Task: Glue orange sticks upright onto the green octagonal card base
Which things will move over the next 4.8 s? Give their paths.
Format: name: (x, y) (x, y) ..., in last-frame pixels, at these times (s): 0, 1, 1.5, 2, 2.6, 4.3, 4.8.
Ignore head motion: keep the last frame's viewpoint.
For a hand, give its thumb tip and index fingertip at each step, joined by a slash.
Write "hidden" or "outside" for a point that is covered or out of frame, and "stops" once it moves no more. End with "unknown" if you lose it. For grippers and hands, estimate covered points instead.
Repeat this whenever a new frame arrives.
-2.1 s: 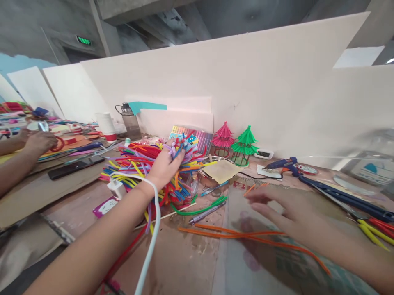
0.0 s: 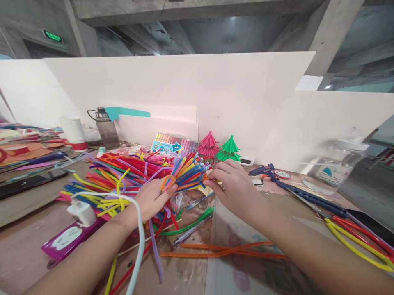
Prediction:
bundle of multicolored pipe cleaners: (174, 178) (176, 179) (177, 180) (202, 140) (226, 171) (233, 173) (230, 168)
handful of orange pipe cleaners: hidden hidden hidden hidden hidden (267, 204) outside
left hand: (177, 184)/(169, 194) (180, 185)/(175, 191) (181, 186)/(176, 191) (205, 161)/(199, 156) (233, 184)/(229, 182) (230, 191)/(231, 186) (232, 184)/(228, 179)
right hand: (205, 180)/(210, 186) (204, 185)/(202, 188) (251, 176)/(242, 181) (338, 248)/(335, 249) (279, 178)/(273, 169) (269, 202)/(255, 196) outside

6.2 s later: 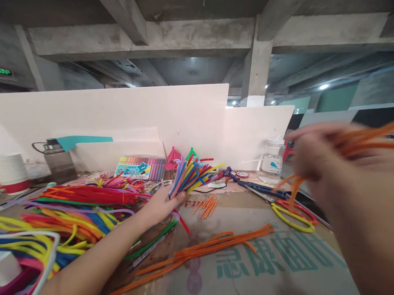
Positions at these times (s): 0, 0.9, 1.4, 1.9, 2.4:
bundle of multicolored pipe cleaners: (185, 179) (185, 184) (187, 188) (186, 187) (191, 192)
handful of orange pipe cleaners: (342, 146) (233, 187) (233, 190) (241, 181) (336, 148)
left hand: (187, 192)/(187, 193) (189, 195)/(188, 191) (193, 200)/(190, 194) (191, 198)/(190, 190) (195, 206)/(189, 198)
right hand: (287, 138)/(282, 141) (211, 182)/(210, 188) (208, 186)/(208, 189) (225, 171)/(224, 175) (257, 156)/(256, 161)

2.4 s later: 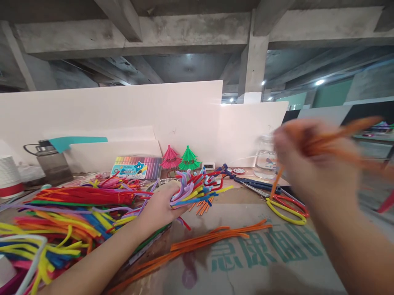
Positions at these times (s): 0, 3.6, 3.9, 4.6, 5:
bundle of multicolored pipe cleaners: (187, 190) (166, 166) (147, 169) (113, 200) (113, 200)
bunch of long orange pipe cleaners: (197, 244) (197, 244) (197, 244) (201, 244) (182, 249)
handful of orange pipe cleaners: (320, 143) hidden (252, 167) (231, 226) hidden
left hand: (190, 204)/(185, 197) (157, 173)/(156, 161) (150, 179)/(142, 168) (205, 257)/(201, 221) (178, 248)/(175, 246)

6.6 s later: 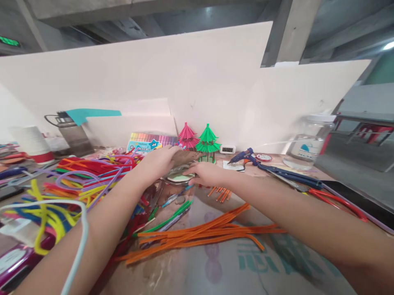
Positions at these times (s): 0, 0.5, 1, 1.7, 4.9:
bunch of long orange pipe cleaners: (200, 234) (200, 234) (179, 215) (151, 191) (222, 224)
pale yellow card sheet: (183, 157) (186, 166) (189, 175) stops
light green octagonal card: (180, 177) (225, 186) (286, 198) (285, 202) (292, 210)
right hand: (189, 183)/(183, 175) (180, 172)/(177, 173) (307, 208)/(301, 208) (303, 216)/(298, 214) unknown

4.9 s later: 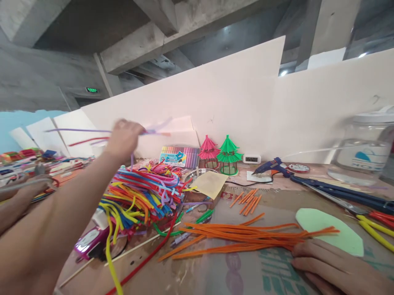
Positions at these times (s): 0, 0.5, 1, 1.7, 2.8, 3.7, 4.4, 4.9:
left hand: (141, 138)/(146, 137) (147, 192)/(164, 181) (153, 179)/(162, 168) (178, 224)/(179, 230) (165, 252)/(175, 248) (138, 176)/(149, 169) (145, 217)/(152, 207) (157, 206)/(159, 198)

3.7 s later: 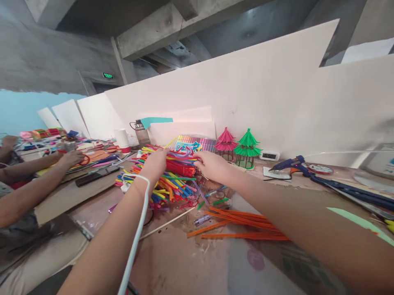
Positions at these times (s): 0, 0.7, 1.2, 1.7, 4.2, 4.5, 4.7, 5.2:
bunch of long orange pipe cleaners: (246, 225) (246, 225) (246, 225) (246, 225) (246, 225) (246, 225) (246, 225) (250, 217)
few orange pipe cleaners: hidden hidden (176, 185) (178, 183) (285, 112) (287, 148) (288, 173) (281, 191)
left hand: (163, 158)/(172, 152) (167, 195)/(173, 187) (178, 187)/(179, 181) (178, 190)/(179, 183) (185, 183)/(182, 177) (206, 163)/(215, 171) (255, 150)/(267, 164) (268, 208)/(260, 206)
right hand: (195, 163)/(192, 161) (175, 197)/(176, 186) (180, 193)/(178, 187) (181, 179)/(182, 184) (275, 82)/(268, 102) unknown

